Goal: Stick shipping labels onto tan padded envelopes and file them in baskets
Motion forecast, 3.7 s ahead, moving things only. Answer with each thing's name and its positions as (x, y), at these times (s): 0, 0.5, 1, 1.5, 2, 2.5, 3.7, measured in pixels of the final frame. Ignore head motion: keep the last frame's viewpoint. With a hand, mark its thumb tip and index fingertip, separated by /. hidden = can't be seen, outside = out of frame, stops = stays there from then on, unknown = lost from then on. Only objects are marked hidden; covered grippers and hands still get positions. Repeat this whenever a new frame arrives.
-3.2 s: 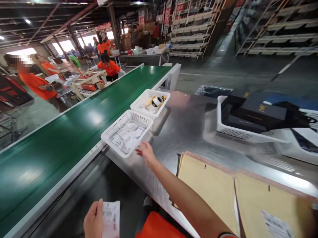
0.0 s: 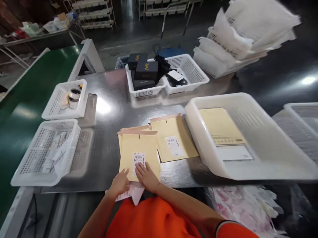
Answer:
tan padded envelope: (139, 155) (143, 154) (142, 155) (173, 140) stops
white shipping label: (139, 163) (142, 161) (145, 150) (174, 147) stops
white shipping label: (137, 192) (148, 189) (146, 188) (140, 182) (138, 172) (138, 181) (133, 154)
strip of shipping labels: (124, 195) (131, 195) (127, 197) (128, 192) (140, 203) (143, 202) (127, 196)
left hand: (127, 186)/(129, 186) (136, 185)/(137, 190) (131, 189)/(132, 191) (133, 180)/(132, 183) (139, 176)/(129, 159) (137, 178)/(135, 183) (126, 192)/(127, 193)
right hand: (138, 184)/(134, 172) (146, 173)/(142, 164) (160, 164)/(152, 159) (185, 162)/(178, 156) (140, 175)/(138, 169) (142, 177)/(140, 178) (128, 166)/(127, 154)

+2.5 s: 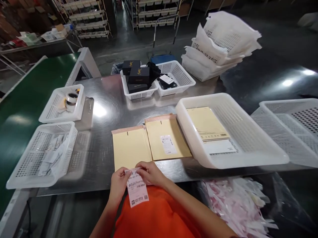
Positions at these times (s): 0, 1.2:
white shipping label: (133, 175) (130, 153)
strip of shipping labels: (138, 192) (125, 193)
left hand: (132, 170)/(130, 176) (123, 189)/(125, 191)
right hand: (137, 170)/(135, 171) (125, 165)/(124, 153)

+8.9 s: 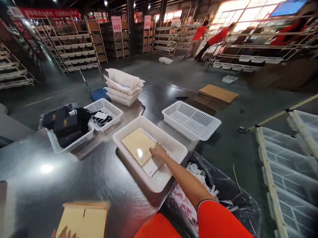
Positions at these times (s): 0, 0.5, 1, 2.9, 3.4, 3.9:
tan padded envelope: hidden (81, 228) outside stops
flat tan product package: (140, 145) (141, 141) (107, 199) outside (114, 204) (108, 214)
flat white product package: (152, 167) (157, 161) (148, 210) hidden hidden hidden
right hand: (151, 148)/(155, 144) (151, 145)/(150, 142) (130, 198)/(128, 184) unknown

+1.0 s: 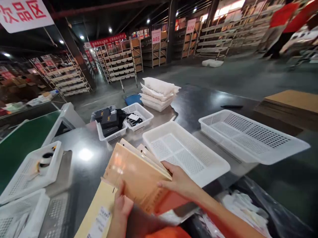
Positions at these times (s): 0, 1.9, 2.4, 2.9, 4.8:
tan padded envelope: (98, 215) (98, 215) (98, 215) (98, 215) (109, 212)
white shipping label: (100, 222) (100, 222) (100, 222) (100, 222) (103, 215)
flat tan product package: (137, 177) (128, 209) (142, 182) (135, 191) (138, 177)
left hand: (123, 180)/(130, 175) (112, 196)/(114, 189) (108, 190)/(119, 185) (112, 192)/(123, 186) (90, 232)/(87, 235)

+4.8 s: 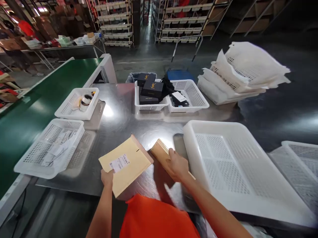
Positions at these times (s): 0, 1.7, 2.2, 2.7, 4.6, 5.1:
tan padded envelope: (125, 165) (113, 168) (114, 169) (114, 167) (113, 165) (113, 162)
white shipping label: (119, 163) (106, 166) (106, 166) (106, 165) (113, 170) (111, 167)
flat tan product package: (166, 159) (167, 162) hidden hidden (145, 176) hidden
left hand: (109, 168)/(106, 168) (101, 175)/(101, 168) (101, 176)/(101, 168) (100, 177)/(101, 168) (132, 183)/(136, 182) (130, 174)/(134, 174)
right hand: (168, 158)/(169, 156) (171, 174)/(180, 178) unknown

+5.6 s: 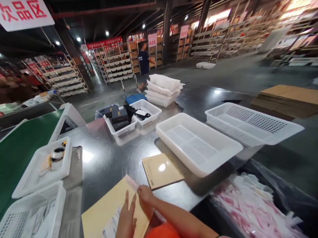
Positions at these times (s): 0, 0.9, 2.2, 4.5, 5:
tan padded envelope: hidden outside outside (113, 215) (109, 213)
tan padded envelope: (114, 215) (117, 215) (113, 212) (90, 163) (90, 163)
white shipping label: hidden hidden outside (104, 219) (99, 216)
white shipping label: (112, 225) (109, 226) (107, 221) (88, 165) (88, 165)
flat tan product package: (162, 171) (162, 171) (162, 171) (147, 193) hidden
left hand: (134, 217)/(134, 195) (130, 228)/(128, 202) (128, 225)/(124, 198) (130, 207)/(132, 208) (129, 202)/(132, 207)

